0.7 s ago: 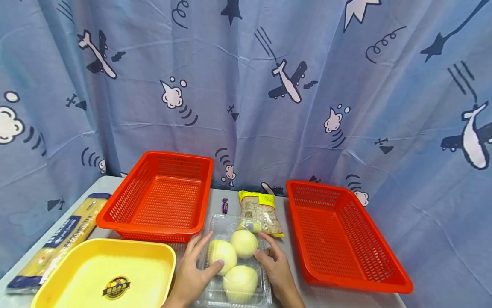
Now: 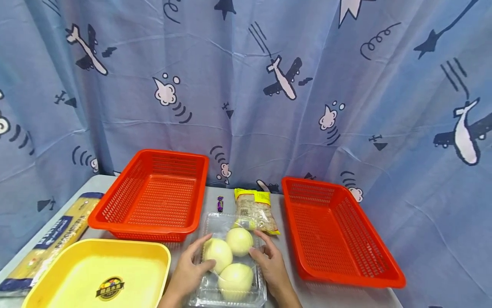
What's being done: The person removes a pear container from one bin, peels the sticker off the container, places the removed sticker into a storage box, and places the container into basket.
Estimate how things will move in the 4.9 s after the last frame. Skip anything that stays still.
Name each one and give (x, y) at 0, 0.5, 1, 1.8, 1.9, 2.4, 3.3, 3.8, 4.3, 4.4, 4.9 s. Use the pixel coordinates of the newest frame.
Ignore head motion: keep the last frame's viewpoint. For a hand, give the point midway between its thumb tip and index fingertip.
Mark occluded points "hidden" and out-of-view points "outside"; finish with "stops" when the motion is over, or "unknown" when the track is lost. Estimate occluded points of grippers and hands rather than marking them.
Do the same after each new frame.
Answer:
clear plastic container of pears: (230, 258) (232, 256) (235, 252) (218, 231) (214, 229) (187, 209) (156, 185) (156, 191) (156, 194) (157, 195) (158, 201)
left hand: (223, 246) (224, 244) (226, 238) (211, 218) (208, 216) (183, 196) (152, 173) (152, 180) (152, 185) (151, 187) (152, 194)
right hand: (261, 237) (263, 238) (266, 234) (252, 215) (248, 212) (223, 193) (185, 175) (182, 183) (181, 189) (180, 191) (181, 196)

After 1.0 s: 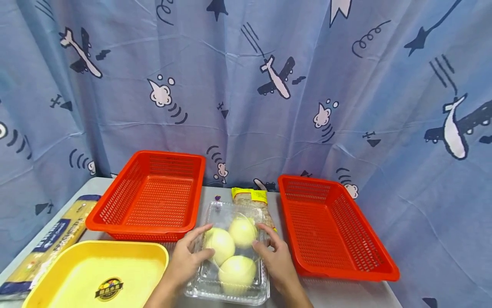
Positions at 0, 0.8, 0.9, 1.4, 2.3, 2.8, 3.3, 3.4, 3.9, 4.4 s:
clear plastic container of pears: (231, 250) (213, 230) (210, 228) (183, 209) (152, 186) (153, 192) (153, 195) (154, 195) (155, 202) hidden
left hand: (222, 237) (207, 217) (203, 215) (179, 196) (149, 174) (149, 181) (149, 186) (149, 188) (149, 195) unknown
right hand: (262, 232) (247, 213) (244, 210) (219, 193) (182, 175) (179, 184) (178, 189) (177, 191) (178, 196) unknown

